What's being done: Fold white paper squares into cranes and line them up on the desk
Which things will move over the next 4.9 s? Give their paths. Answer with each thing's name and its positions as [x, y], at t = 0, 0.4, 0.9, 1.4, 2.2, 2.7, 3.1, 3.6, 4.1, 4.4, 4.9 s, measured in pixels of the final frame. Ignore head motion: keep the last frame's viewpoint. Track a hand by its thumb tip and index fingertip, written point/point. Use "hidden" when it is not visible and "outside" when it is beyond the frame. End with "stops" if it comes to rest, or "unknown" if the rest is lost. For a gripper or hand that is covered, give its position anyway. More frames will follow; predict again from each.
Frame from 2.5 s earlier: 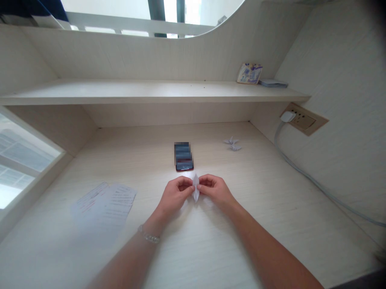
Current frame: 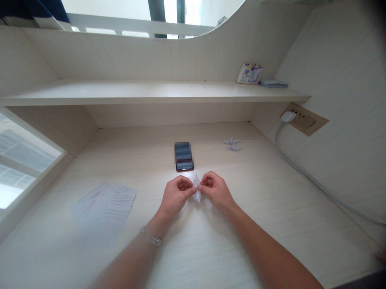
left hand: [197, 189]/[192, 186] [195, 187]/[191, 184] [195, 185]/[190, 180] [193, 184]/[188, 177] [196, 185]/[194, 185] [197, 187]/[198, 185] [196, 188]/[195, 185] [194, 190]/[195, 187] [195, 186]/[195, 182] stops

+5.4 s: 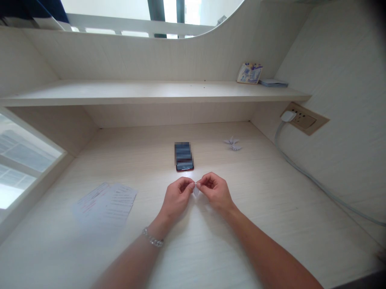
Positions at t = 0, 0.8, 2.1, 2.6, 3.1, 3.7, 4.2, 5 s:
white folded paper crane: [196, 189] [195, 184] [195, 181] [196, 180] [195, 180] [195, 181] [196, 185] [197, 185]

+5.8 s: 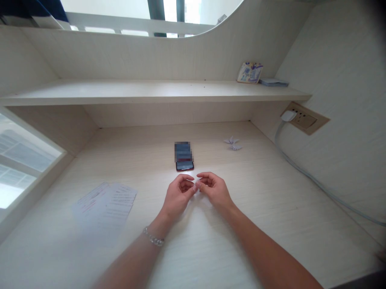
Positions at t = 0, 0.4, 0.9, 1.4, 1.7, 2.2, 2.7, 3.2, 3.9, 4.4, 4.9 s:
left hand: [198, 187]/[193, 181] [198, 188]/[194, 180] [194, 184]/[189, 177] [193, 182]/[195, 184] [193, 182]/[196, 185] [195, 184]/[197, 186] [196, 188]/[197, 192] stops
right hand: [197, 184]/[198, 177] [198, 184]/[198, 177] [195, 185]/[196, 181] [196, 184]/[196, 184] [196, 185]/[197, 185] [198, 184]/[197, 182] [197, 189]/[198, 188] stops

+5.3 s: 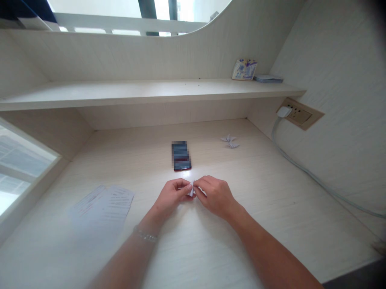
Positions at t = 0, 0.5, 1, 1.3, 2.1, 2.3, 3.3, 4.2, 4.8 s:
white folded paper crane: [192, 190] [191, 187] [191, 185] [190, 182] [192, 181] [190, 180] [193, 183] [195, 189] [192, 185]
left hand: [194, 187]/[194, 189] [193, 185]/[194, 187] [192, 183]/[193, 183] [191, 183]/[192, 181] [192, 184]/[193, 181] [192, 182]/[192, 181] [193, 183]/[190, 177] [196, 184]/[194, 187] [191, 181]/[188, 181]
right hand: [198, 187]/[196, 191] [197, 185]/[194, 188] [197, 185]/[191, 186] [196, 184]/[192, 181] [196, 185]/[193, 185] [196, 184]/[193, 186] [196, 183]/[194, 186] [198, 183]/[194, 184] [200, 182]/[195, 176]

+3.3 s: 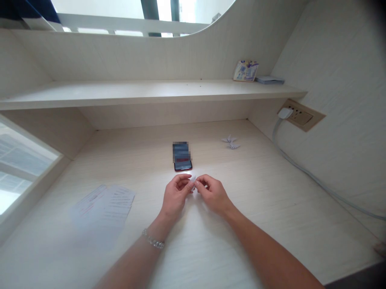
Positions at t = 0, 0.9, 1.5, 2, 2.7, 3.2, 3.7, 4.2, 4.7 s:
left hand: [195, 183]/[191, 177] [197, 184]/[195, 187] [192, 181]/[189, 181] [193, 183]/[187, 175] [194, 184]/[189, 181] [193, 183]/[190, 179] [192, 184]/[193, 181] [194, 186]/[196, 187] [195, 183]/[195, 195]
right hand: [197, 183]/[195, 186] [199, 183]/[195, 184] [201, 182]/[196, 176] [201, 180]/[197, 177] [200, 183]/[193, 180] [201, 180]/[197, 181] [198, 183]/[198, 179] [199, 186]/[202, 194] [198, 183]/[202, 191]

